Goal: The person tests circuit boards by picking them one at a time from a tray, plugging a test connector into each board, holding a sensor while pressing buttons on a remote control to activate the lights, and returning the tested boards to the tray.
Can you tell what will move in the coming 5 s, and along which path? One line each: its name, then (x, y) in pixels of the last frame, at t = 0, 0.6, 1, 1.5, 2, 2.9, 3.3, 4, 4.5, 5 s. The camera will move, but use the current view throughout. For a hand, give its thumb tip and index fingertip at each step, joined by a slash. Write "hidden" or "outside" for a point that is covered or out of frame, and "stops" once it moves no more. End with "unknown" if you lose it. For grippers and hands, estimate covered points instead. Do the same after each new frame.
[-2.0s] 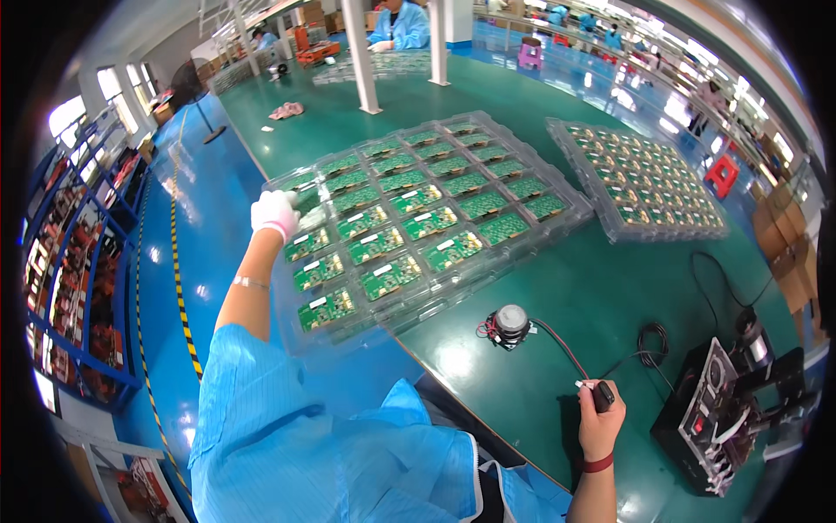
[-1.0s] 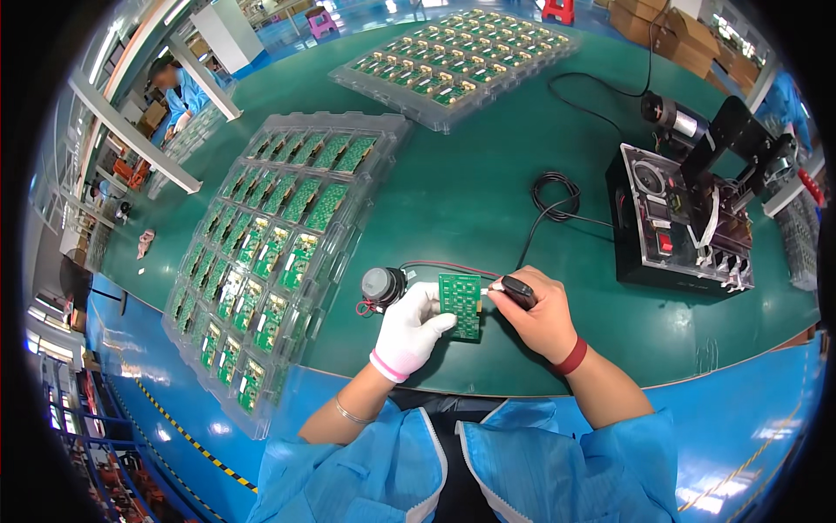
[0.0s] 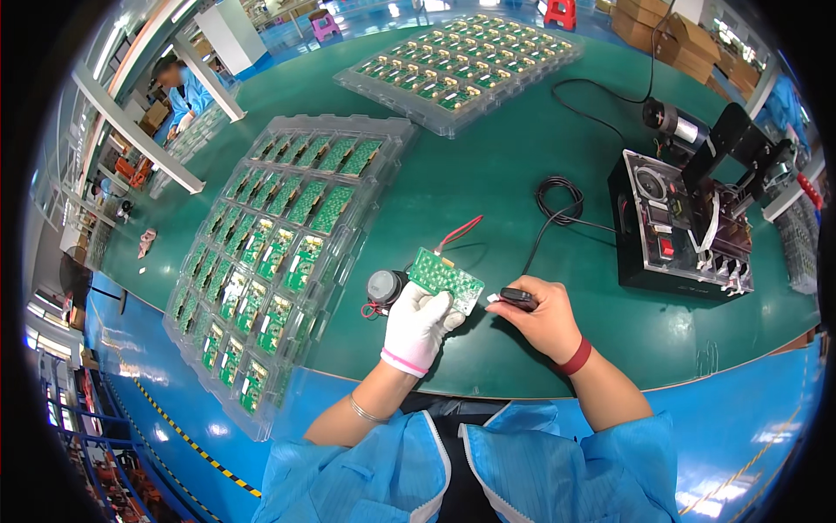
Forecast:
green circuit board: (447, 281) (444, 277) (443, 282) (443, 293) (488, 285) stops
black remote control: (517, 298) (509, 297) (506, 295) (487, 291) (583, 259) (487, 361) (495, 355) (507, 354) (505, 353) (474, 352)
black power cable with plug: (529, 261) (525, 256) (521, 254) (516, 246) (549, 284) stops
left hand: (446, 294)/(445, 268) (445, 291)/(441, 268) (446, 299)/(436, 262) (445, 352)/(457, 341) (329, 333)/(325, 318) (413, 295)/(409, 272) (418, 284)/(416, 261) unknown
right hand: (490, 310)/(504, 302) (485, 303)/(498, 295) (481, 306)/(494, 297) (493, 292)/(491, 288) (561, 261)/(579, 231) (488, 328)/(461, 332) (492, 332)/(470, 326) (505, 330)/(484, 324) (506, 331)/(486, 318) (476, 351)/(459, 317)

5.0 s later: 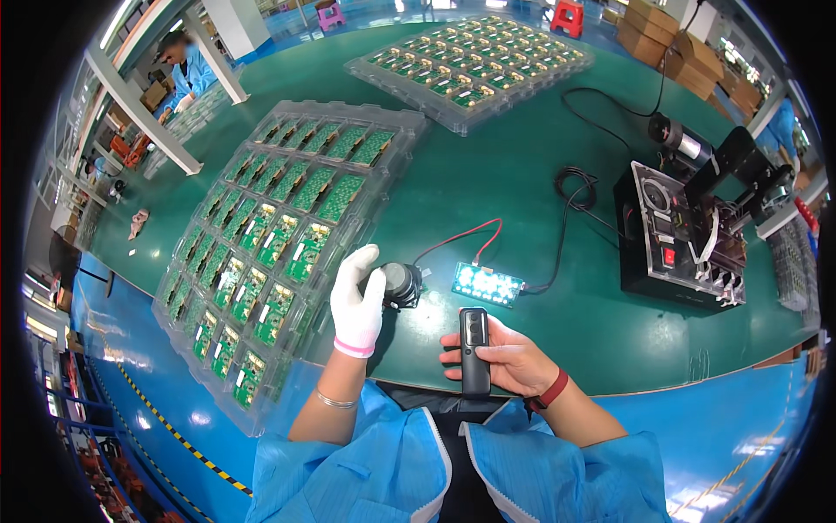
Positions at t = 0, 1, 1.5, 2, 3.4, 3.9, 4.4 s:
right hand: (476, 351)/(460, 317) (477, 344)/(462, 313) (487, 329)/(460, 322) (484, 334)/(466, 309) (478, 345)/(466, 310) stops

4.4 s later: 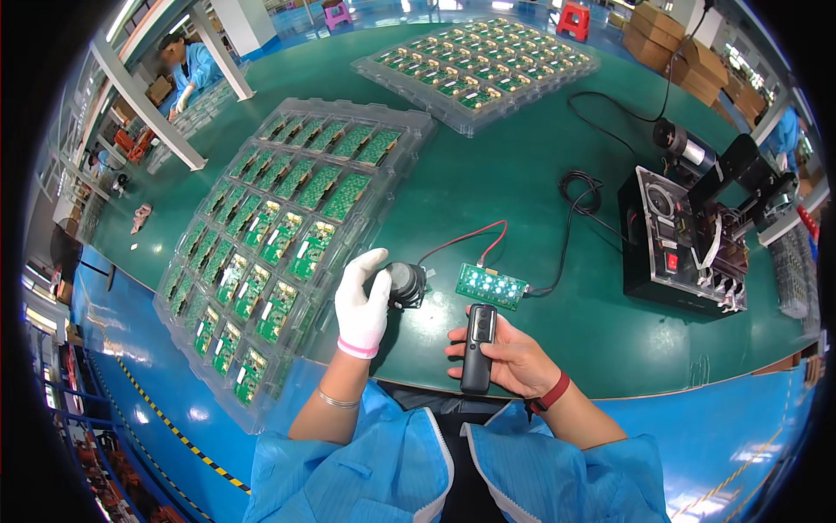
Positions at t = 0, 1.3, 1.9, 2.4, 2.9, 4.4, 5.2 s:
green circuit board: (217, 261) (217, 261) (214, 250) (213, 242) (418, 330) (444, 329) (444, 329)
black remote control: (479, 349) hidden (509, 351) (509, 352) (505, 352) stops
left hand: (381, 276)/(377, 252) (376, 275)/(368, 252) (234, 254)/(229, 238) (206, 254)/(203, 243) (403, 355)/(420, 342) (373, 274)/(374, 256) (377, 275)/(376, 257)

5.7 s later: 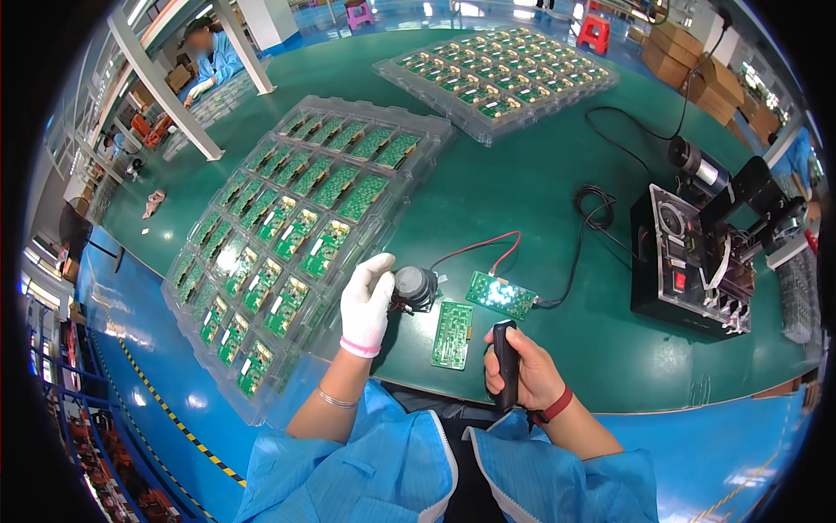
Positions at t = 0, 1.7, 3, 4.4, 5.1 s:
black remote control: (506, 363) (497, 367) (508, 357) (556, 301) (549, 314)
black power cable with plug: (562, 299) (562, 299) (562, 299) (547, 305) (554, 281)
right hand: (513, 329)/(487, 337) (495, 347)/(470, 334) (519, 323)/(488, 321) (550, 307)/(560, 277) (528, 321)/(531, 313)

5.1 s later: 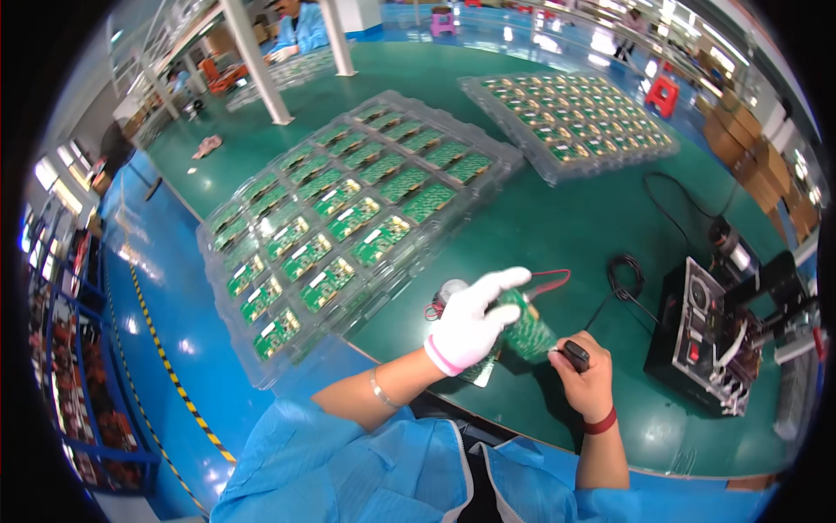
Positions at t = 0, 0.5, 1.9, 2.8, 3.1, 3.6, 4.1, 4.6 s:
green circuit board: (525, 327) (537, 354) (244, 246) (271, 267) hidden hidden hidden hidden
green circuit board: (481, 371) (481, 371) (481, 371) (519, 356) (525, 345) (524, 350) (522, 323) (524, 315)
black remote control: (575, 354) (588, 349) (584, 348) (576, 344) (574, 344) (569, 350) (597, 340) (570, 346)
red and black wire with white connector: (551, 273) (508, 291) (530, 306) (521, 304) (520, 304) (524, 309) (546, 288) (546, 278)
left hand: (509, 306)/(514, 277) (546, 350)/(555, 329) (230, 261)/(236, 253) (506, 365)/(514, 326) (510, 341)/(519, 329) (510, 347)/(520, 337) (512, 332)/(521, 314) (515, 318)/(520, 300)
right hand: (554, 356)/(558, 350) (564, 349)/(565, 346) (562, 344)/(561, 344) (555, 345)/(558, 341) (552, 343)/(554, 339) (552, 351)/(557, 345) (570, 335)/(571, 330) (550, 346)/(554, 346)

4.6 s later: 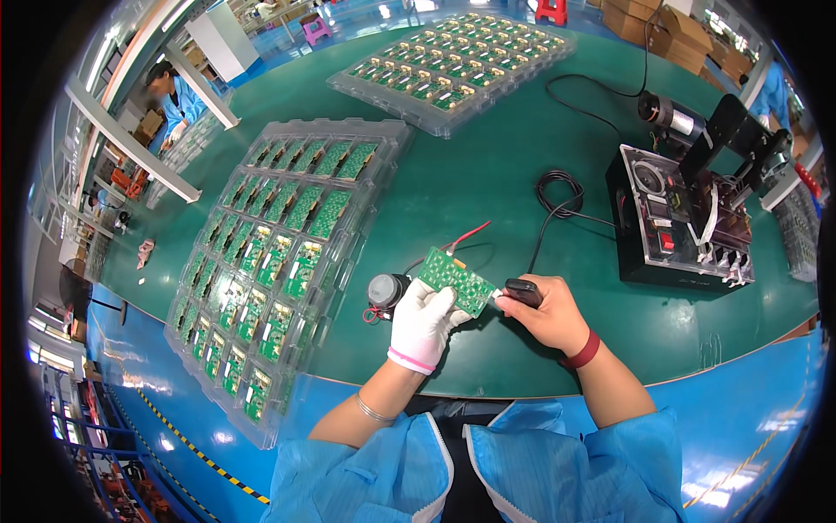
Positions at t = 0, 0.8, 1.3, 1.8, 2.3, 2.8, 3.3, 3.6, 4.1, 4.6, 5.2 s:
green circuit board: (457, 282) (476, 281) stops
black remote control: (522, 292) (533, 274) (563, 272) (666, 269) (489, 355) (486, 355) (491, 355) (490, 349) (475, 353) stops
black power cable with plug: (533, 260) (547, 248) (535, 286) stops
left hand: (451, 288)/(452, 267) (468, 316)/(477, 301) (371, 310)/(368, 292) (391, 296)/(377, 267) (403, 299)/(386, 269) (397, 298)/(383, 268) (402, 300)/(386, 268) (399, 299)/(386, 268) (376, 293)/(364, 268) stops
right hand: (500, 301)/(506, 298) (518, 282)/(523, 274) (554, 276)/(558, 261) (648, 268)/(668, 246) (481, 328)/(468, 327) (478, 331)/(461, 333) (484, 328)/(468, 330) (491, 322)/(471, 322) (477, 351)/(459, 320) stops

